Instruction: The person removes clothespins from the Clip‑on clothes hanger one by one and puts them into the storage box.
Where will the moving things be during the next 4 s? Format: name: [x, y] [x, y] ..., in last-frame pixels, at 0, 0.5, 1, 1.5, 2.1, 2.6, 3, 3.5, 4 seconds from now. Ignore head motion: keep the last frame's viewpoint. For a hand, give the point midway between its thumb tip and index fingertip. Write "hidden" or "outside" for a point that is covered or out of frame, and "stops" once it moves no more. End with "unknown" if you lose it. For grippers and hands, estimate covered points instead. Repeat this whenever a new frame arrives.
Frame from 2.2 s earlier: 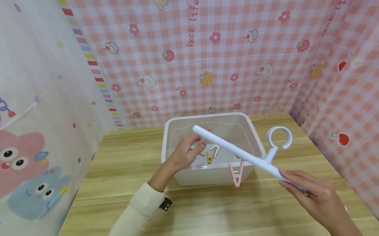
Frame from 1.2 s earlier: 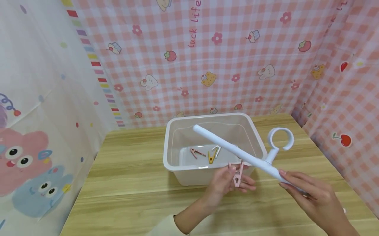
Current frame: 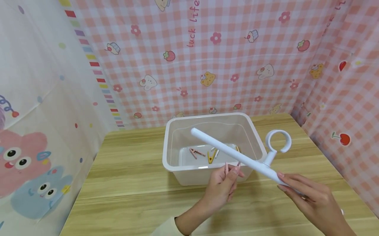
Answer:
left hand: [238, 170] [231, 172] [232, 170] [234, 170] [235, 168] [235, 169] [231, 171] [233, 170] [235, 171]

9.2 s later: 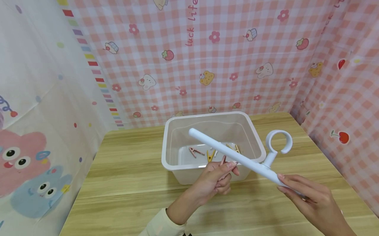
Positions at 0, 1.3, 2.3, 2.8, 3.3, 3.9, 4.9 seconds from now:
white plastic clothes hanger: [264, 170] [264, 171] [265, 172] [267, 171] [281, 169] [294, 170] [290, 168]
pink clothespin: [225, 164] [228, 166] [235, 170] [231, 170] [214, 156] [194, 127] [189, 119]
left hand: [232, 168] [231, 171] [232, 166] [229, 165] [212, 154] [191, 133] [188, 124]
right hand: [277, 182] [276, 183] [279, 184] [279, 184] [292, 184] [303, 184] [298, 182]

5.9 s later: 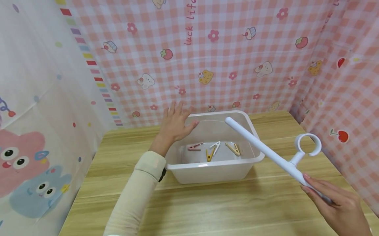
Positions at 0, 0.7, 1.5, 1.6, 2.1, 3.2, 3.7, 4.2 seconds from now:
white plastic clothes hanger: [290, 168] [286, 167] [234, 193] [232, 195] [229, 201] [222, 215] [220, 219] hidden
left hand: [194, 114] [178, 121] [161, 126] [160, 126] stops
right hand: [298, 182] [294, 182] [248, 196] [246, 198] [244, 202] [235, 212] [233, 216] unknown

